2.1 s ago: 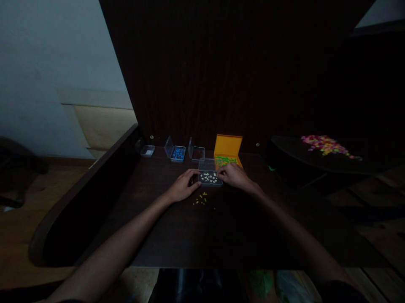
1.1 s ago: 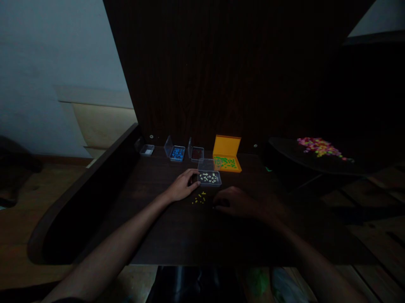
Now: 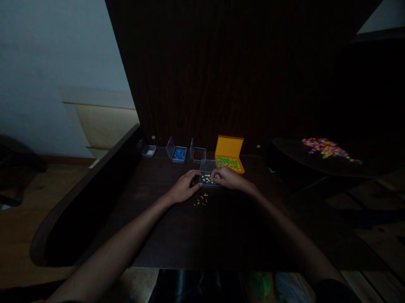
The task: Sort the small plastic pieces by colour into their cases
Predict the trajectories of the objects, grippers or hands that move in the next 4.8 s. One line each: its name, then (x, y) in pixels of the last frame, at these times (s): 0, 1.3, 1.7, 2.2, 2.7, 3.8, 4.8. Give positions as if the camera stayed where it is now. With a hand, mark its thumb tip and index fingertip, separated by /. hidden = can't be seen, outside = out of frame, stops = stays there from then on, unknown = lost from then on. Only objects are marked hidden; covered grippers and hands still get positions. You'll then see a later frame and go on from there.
clear case of pale pieces: (208, 177) (208, 177) (208, 177) (212, 177) (206, 175) (146, 168) (146, 165)
left hand: (202, 185)/(203, 177) (202, 184)/(203, 178) (201, 184)/(203, 178) (202, 187)/(203, 180) (195, 186)/(192, 184) (147, 177)/(140, 180) (156, 152)/(149, 151)
right hand: (212, 180)/(211, 180) (215, 182)/(214, 182) (215, 184)/(213, 183) (228, 180)/(220, 179) (229, 179)/(222, 178) (227, 181)/(220, 182) (226, 181)/(219, 182)

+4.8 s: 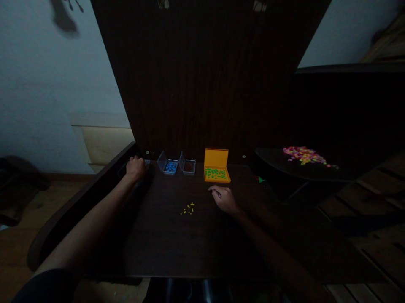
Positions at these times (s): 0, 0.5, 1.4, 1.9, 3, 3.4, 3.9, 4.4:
small clear case with white label: (145, 164) (150, 163) (192, 178) (195, 186) (196, 188) (200, 192) stops
left hand: (149, 166)/(143, 165) (152, 168)/(149, 167) (181, 188)/(191, 187) (191, 195)/(195, 195) (188, 196)/(194, 196) (192, 201)/(198, 200) (193, 201)/(199, 200) (188, 198)/(196, 197)
right hand: (213, 191)/(207, 192) (213, 191)/(207, 193) (206, 198)/(200, 197) (195, 207)/(192, 203) (197, 205)/(198, 205) (206, 192)/(206, 192) (206, 193)/(205, 195) (209, 195)/(203, 197)

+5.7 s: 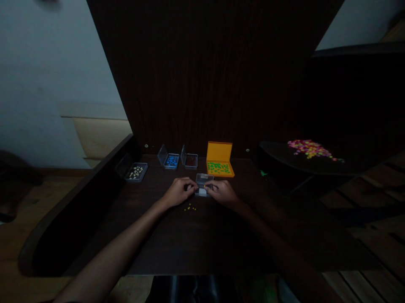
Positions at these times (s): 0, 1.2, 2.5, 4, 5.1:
left hand: (196, 188)/(198, 189) (190, 189)/(199, 188) (189, 204)/(193, 204) (189, 199)/(192, 200) (198, 188)/(196, 185)
right hand: (205, 188)/(204, 188) (208, 191)/(201, 188) (195, 212)/(192, 207) (201, 189)/(200, 190) (197, 187)/(196, 187)

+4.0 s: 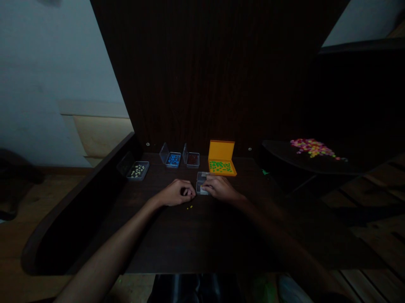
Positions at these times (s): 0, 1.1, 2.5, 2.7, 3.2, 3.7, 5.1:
left hand: (191, 198)/(195, 198) (200, 186)/(198, 184) (186, 210)/(189, 204) (187, 213)/(189, 207) (191, 212)/(190, 208) (191, 209)/(191, 208) (190, 214)/(191, 208)
right hand: (203, 188)/(202, 189) (199, 185)/(198, 186) (200, 187)/(198, 188) (200, 188)/(198, 189) (208, 187)/(204, 187) (212, 195)/(203, 190) (211, 194)/(205, 187)

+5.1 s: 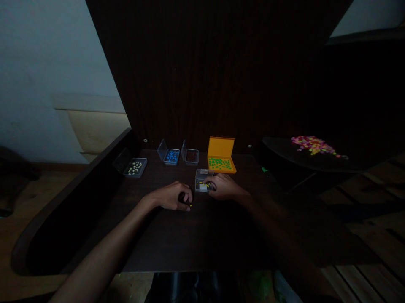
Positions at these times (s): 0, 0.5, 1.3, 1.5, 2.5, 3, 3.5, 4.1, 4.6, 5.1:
left hand: (189, 211)/(190, 205) (189, 212)/(192, 207) (195, 204)/(194, 205) (199, 193)/(198, 195) (202, 186)/(205, 186) (203, 187)/(205, 186) (204, 187)/(206, 187) (196, 177)/(193, 171) (201, 194)/(199, 167) (199, 193)/(203, 171)
right hand: (210, 192)/(204, 184) (217, 190)/(207, 185) (215, 194)/(209, 184) (213, 193)/(209, 183) (211, 191)/(206, 184) (211, 193)/(206, 183) (211, 194)/(206, 184) (210, 194)/(206, 188) (212, 192)/(214, 177) (210, 193)/(206, 175)

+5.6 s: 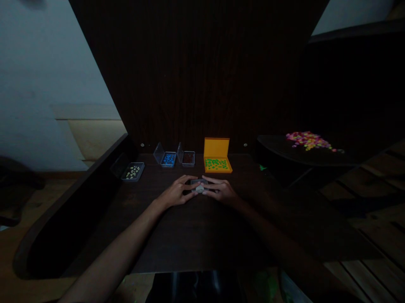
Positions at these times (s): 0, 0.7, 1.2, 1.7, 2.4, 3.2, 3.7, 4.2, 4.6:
small clear case with white label: (199, 187) (199, 187) (169, 176) (145, 151) (146, 155) stops
orange case of green pieces: (217, 157) (217, 157) (217, 157) (217, 157) (217, 157) (217, 157) (216, 157) (216, 161) (212, 170)
left hand: (196, 194)/(203, 185) (195, 194)/(202, 185) (166, 183)/(168, 171) (148, 155)/(141, 150) (151, 157)/(145, 157) (208, 172)/(206, 164) (208, 173)/(210, 167) (206, 174)/(209, 171) (198, 186)/(195, 166)
right hand: (204, 193)/(199, 186) (204, 194)/(199, 187) (207, 189)/(202, 176) (207, 188)/(200, 180) (207, 188)/(200, 183) (224, 172)/(219, 168) (229, 154)/(227, 153) (227, 154)/(224, 154) (226, 164)/(224, 164)

